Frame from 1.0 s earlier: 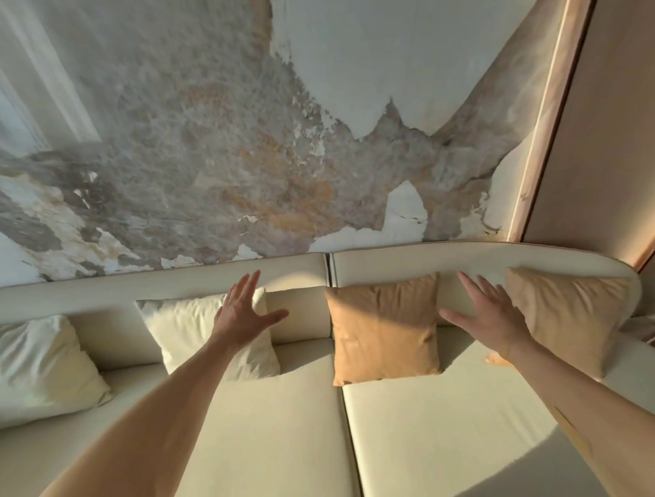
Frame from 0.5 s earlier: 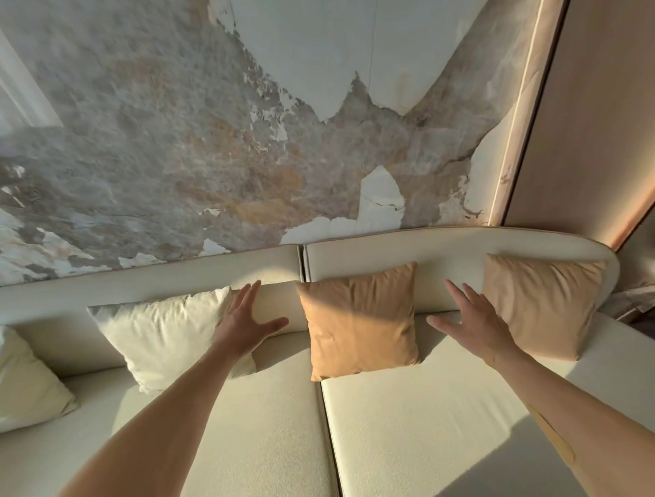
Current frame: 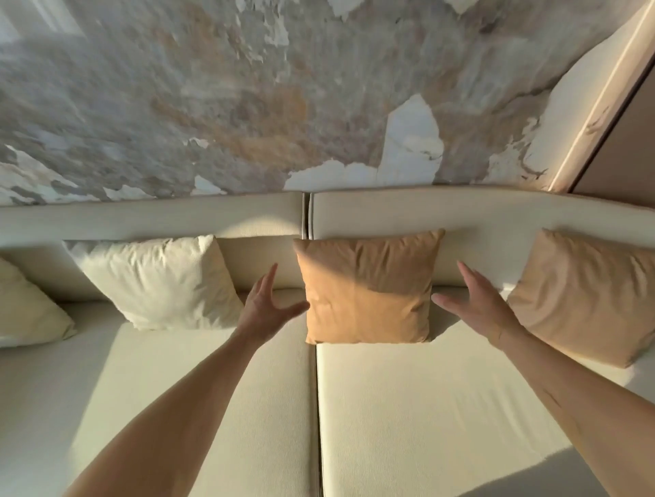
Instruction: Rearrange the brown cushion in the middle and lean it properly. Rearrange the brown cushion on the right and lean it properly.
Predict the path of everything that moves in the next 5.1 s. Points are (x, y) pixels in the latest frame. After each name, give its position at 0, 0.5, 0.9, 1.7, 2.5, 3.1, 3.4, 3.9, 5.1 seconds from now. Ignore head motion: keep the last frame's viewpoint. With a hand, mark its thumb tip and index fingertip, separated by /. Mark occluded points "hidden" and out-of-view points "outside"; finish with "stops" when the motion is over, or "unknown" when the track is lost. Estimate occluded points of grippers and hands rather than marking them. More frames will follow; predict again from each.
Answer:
brown square cushion: (368, 289) (371, 288) (374, 282) (386, 276) (384, 279) (376, 279) (369, 280) stops
left hand: (310, 306)/(274, 265) (331, 280)/(299, 258) (334, 276)/(312, 258) (343, 276)/(319, 256) (336, 279)/(313, 261) (322, 262)/(294, 242) (317, 267)/(290, 238) (275, 292)/(241, 241) outside/(612, 244)
right hand: (431, 296)/(458, 261) (403, 275)/(430, 251) (409, 272)/(430, 255) (421, 270)/(443, 255) (417, 271)/(441, 255) (426, 263)/(443, 251) (415, 278)/(437, 262) (406, 292)/(429, 244) outside

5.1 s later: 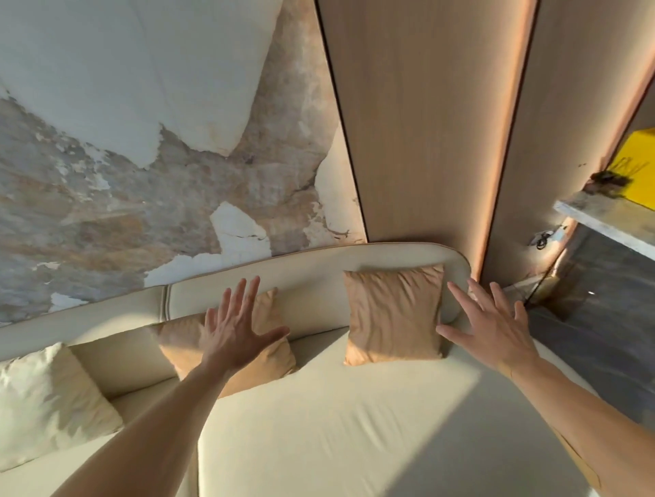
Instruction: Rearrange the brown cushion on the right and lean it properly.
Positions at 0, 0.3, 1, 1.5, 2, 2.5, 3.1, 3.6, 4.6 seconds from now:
brown square cushion: (395, 315) (395, 315) (395, 315) (395, 315) (395, 316) (383, 304) (395, 305) (403, 312) (401, 311)
left hand: (290, 327)/(258, 275) (326, 312)/(301, 265) (383, 298)/(348, 269) (384, 295)/(354, 276) (371, 295)/(347, 286) (359, 289)/(341, 282) (370, 288)/(350, 280) (379, 292)/(361, 280) (360, 278)/(360, 275)
right hand: (440, 323)/(455, 281) (470, 326)/(490, 287) (468, 293)/(479, 272) (456, 287)/(468, 272) (417, 290)/(441, 282) (407, 283)/(423, 277) (418, 278)/(434, 273) (428, 285)/(444, 281) (450, 275)/(452, 278)

